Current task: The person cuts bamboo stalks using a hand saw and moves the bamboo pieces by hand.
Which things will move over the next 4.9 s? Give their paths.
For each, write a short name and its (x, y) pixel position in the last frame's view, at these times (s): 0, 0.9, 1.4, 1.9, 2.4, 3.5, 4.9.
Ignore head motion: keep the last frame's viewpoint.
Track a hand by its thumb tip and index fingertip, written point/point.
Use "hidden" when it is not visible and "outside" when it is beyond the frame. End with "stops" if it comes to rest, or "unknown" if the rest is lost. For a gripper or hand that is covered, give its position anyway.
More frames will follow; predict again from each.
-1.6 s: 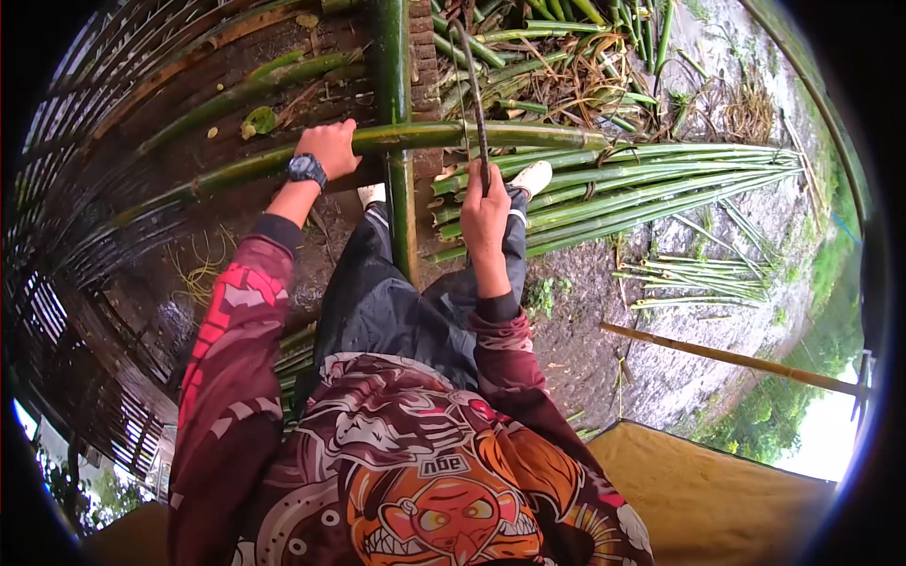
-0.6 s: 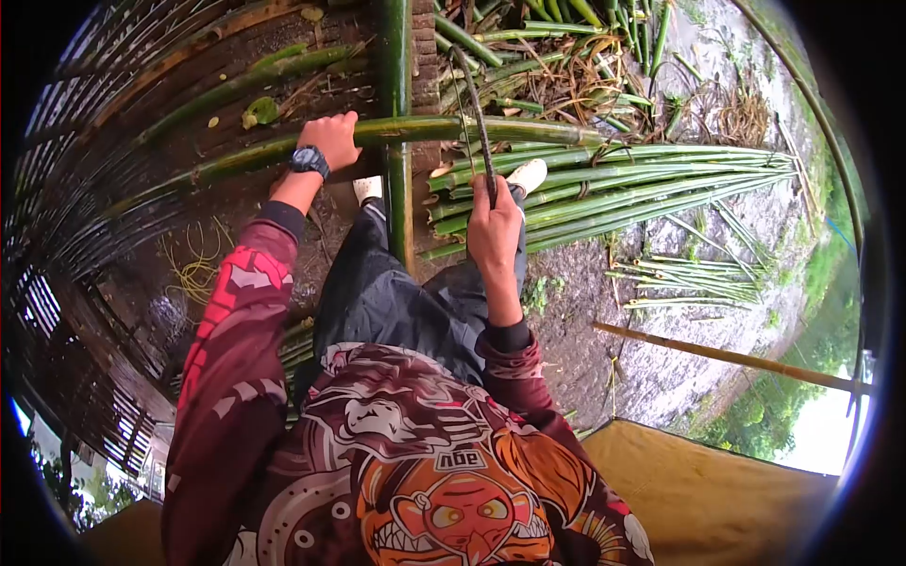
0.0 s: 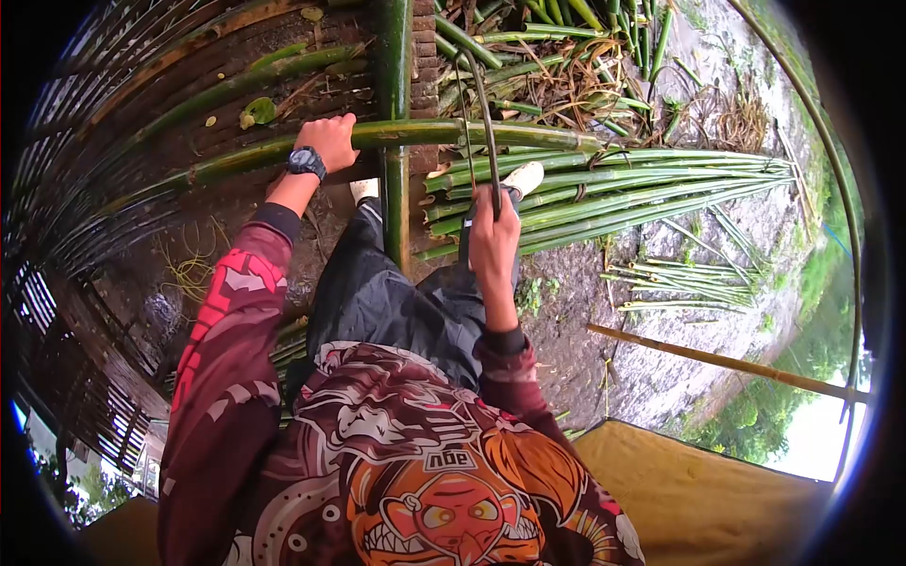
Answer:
bow hand saw: (483, 127) (476, 119) (548, 104) (295, 62) (273, 66) stops
olive-green bamboo pole: (269, 153) (269, 154) (236, 163) (155, 248) (149, 276) (243, 382) (252, 460)
left hand: (355, 147)/(345, 125) (354, 148)/(345, 126) (353, 150)/(348, 130) (328, 214)/(320, 188) (263, 229)/(224, 247) (290, 325)/(294, 320) (290, 444)/(300, 448)
right hand: (486, 194)/(479, 199) (480, 177)/(479, 180) (535, 214)/(524, 208) (328, 126)/(308, 105) (405, 216)/(383, 186) (468, 203)/(451, 193) (348, 224)/(346, 215)

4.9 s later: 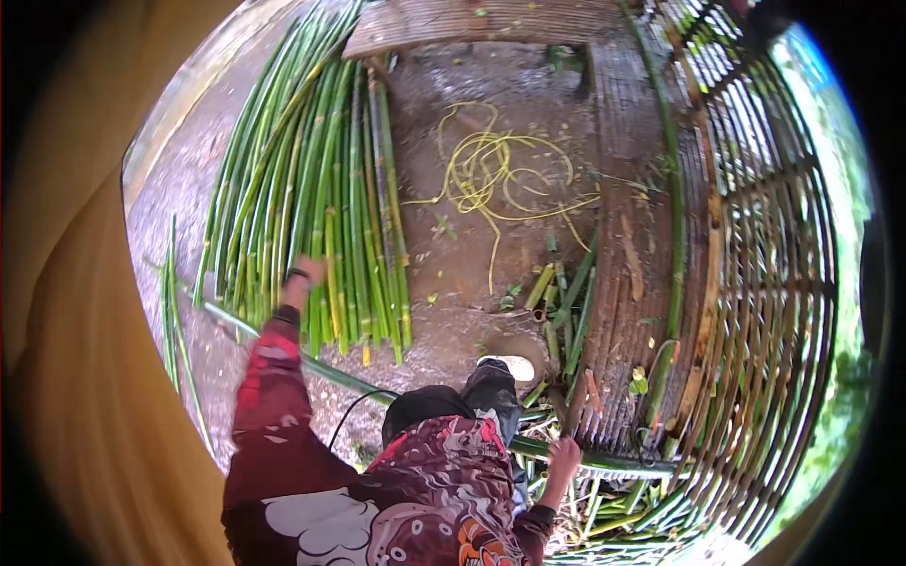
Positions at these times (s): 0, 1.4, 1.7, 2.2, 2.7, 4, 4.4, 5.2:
long green bamboo pole: hidden hidden hidden (479, 546) (590, 435) (581, 220) (610, 272) (609, 370)
left hand: (333, 263)/(315, 262) (531, 465)/(535, 465) (532, 467)/(535, 466) (515, 473)/(527, 473) (607, 503)/(617, 499) (610, 240)/(584, 238) (638, 287)/(616, 256) (639, 381)/(667, 358)
right hand: (561, 443)/(563, 438) (501, 458)/(494, 460) (511, 464)/(501, 459) (509, 544)/(510, 536) (535, 546)/(552, 531) (521, 497)/(540, 497) (555, 504)/(575, 502) (610, 455)/(627, 459)

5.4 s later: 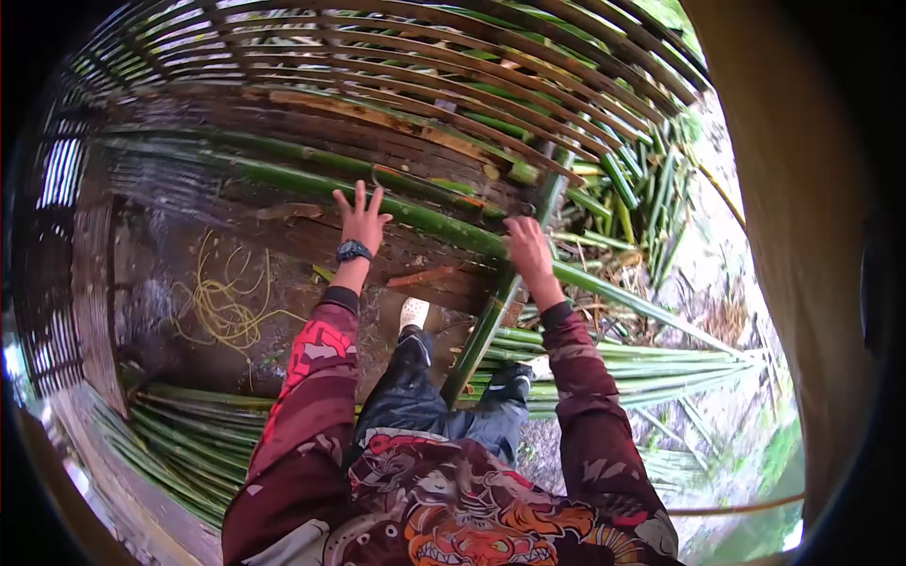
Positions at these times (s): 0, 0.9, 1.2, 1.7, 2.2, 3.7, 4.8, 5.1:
bow hand saw: (453, 201) (540, 192) (567, 294) (524, 302) (513, 292) (560, 298) (571, 376) (556, 297)
long green bamboo pole: (425, 222) (430, 220) (456, 237) (456, 237) (461, 239) (478, 283) (462, 286) (477, 296)
left hand: (384, 216)/(380, 189) (406, 230)/(388, 180) (447, 203)/(439, 177) (438, 211)/(445, 193) (444, 238)/(446, 215) (482, 290)/(487, 273) (490, 297)/(492, 288) (484, 300)/(487, 285)
right hand: (507, 239)/(510, 221) (567, 277)/(578, 269) (546, 365)/(546, 362) (529, 371)/(531, 367) (519, 351)/(521, 349) (563, 351)/(565, 345) (568, 393)/(566, 390) (559, 337)/(561, 335)

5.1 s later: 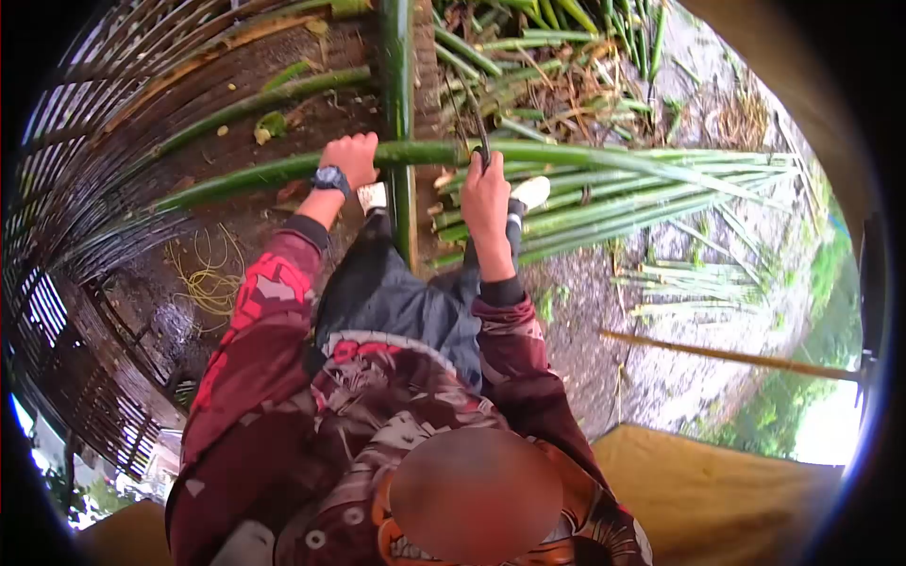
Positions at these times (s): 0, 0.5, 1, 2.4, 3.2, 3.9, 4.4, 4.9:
bow hand saw: (474, 120) (480, 136) (491, 175) (476, 113) (503, 212) (670, 354) hidden hidden
long green bamboo pole: (403, 153) (406, 146) (404, 144) (393, 130) (365, 111) (393, 110) (405, 131) (404, 132)
left hand: (374, 165)/(368, 147) (378, 166)/(369, 144) (377, 165)/(370, 143) (365, 148)/(359, 132) (376, 157)/(361, 130) (365, 147)/(363, 123) (361, 157)/(357, 131) (364, 157)/(355, 137)
right hand: (476, 176)/(482, 171) (486, 198)/(494, 190) (493, 248)/(496, 233) (474, 165)/(479, 167) (488, 224)/(494, 214) (607, 421)/(588, 399) unknown

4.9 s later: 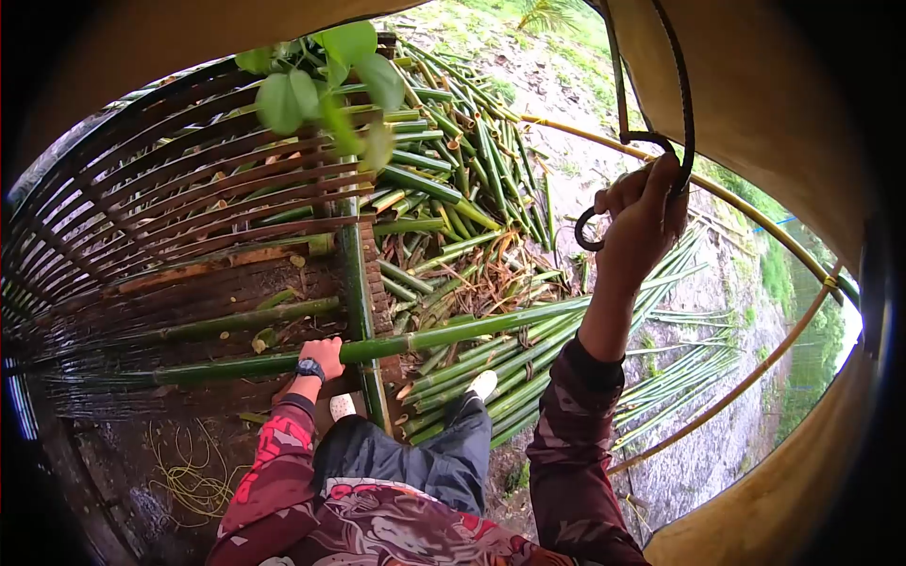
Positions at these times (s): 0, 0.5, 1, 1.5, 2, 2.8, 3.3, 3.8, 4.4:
bow hand saw: (651, 92) (655, 144) (629, 226) (490, 358) (436, 356) (421, 325) (417, 320) (422, 326) (413, 311)
right hand: (671, 154)/(646, 180) (661, 187)/(640, 195) (635, 263)/(615, 276) (498, 402)/(491, 413) (449, 399)/(453, 406) (434, 367)/(437, 370) (423, 355)/(425, 361) (426, 354)/(429, 357) (422, 361)/(424, 366)

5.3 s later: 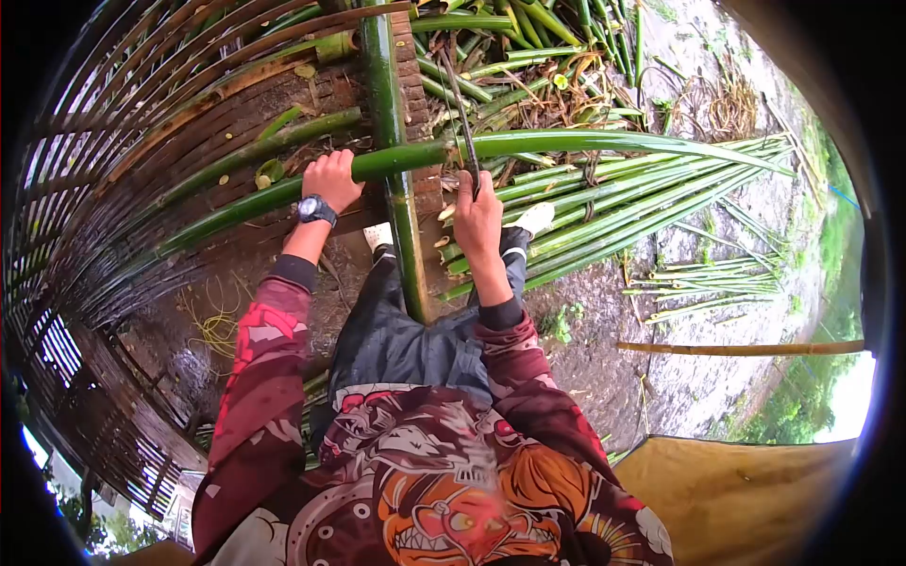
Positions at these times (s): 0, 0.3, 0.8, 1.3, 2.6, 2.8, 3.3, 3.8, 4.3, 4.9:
bow hand saw: (462, 120) (461, 122) (458, 116) (480, 196) (461, 122) (458, 125) (470, 144) (469, 149) (457, 117) (464, 131)
right hand: (462, 173)/(468, 181) (465, 168)/(469, 173) (464, 173)/(471, 177) (489, 248)/(492, 247) (467, 175)/(472, 184) (466, 189)/(471, 200) (480, 192)/(482, 199) (483, 216)/(482, 223) (465, 180)/(465, 188) (470, 174)/(472, 185)

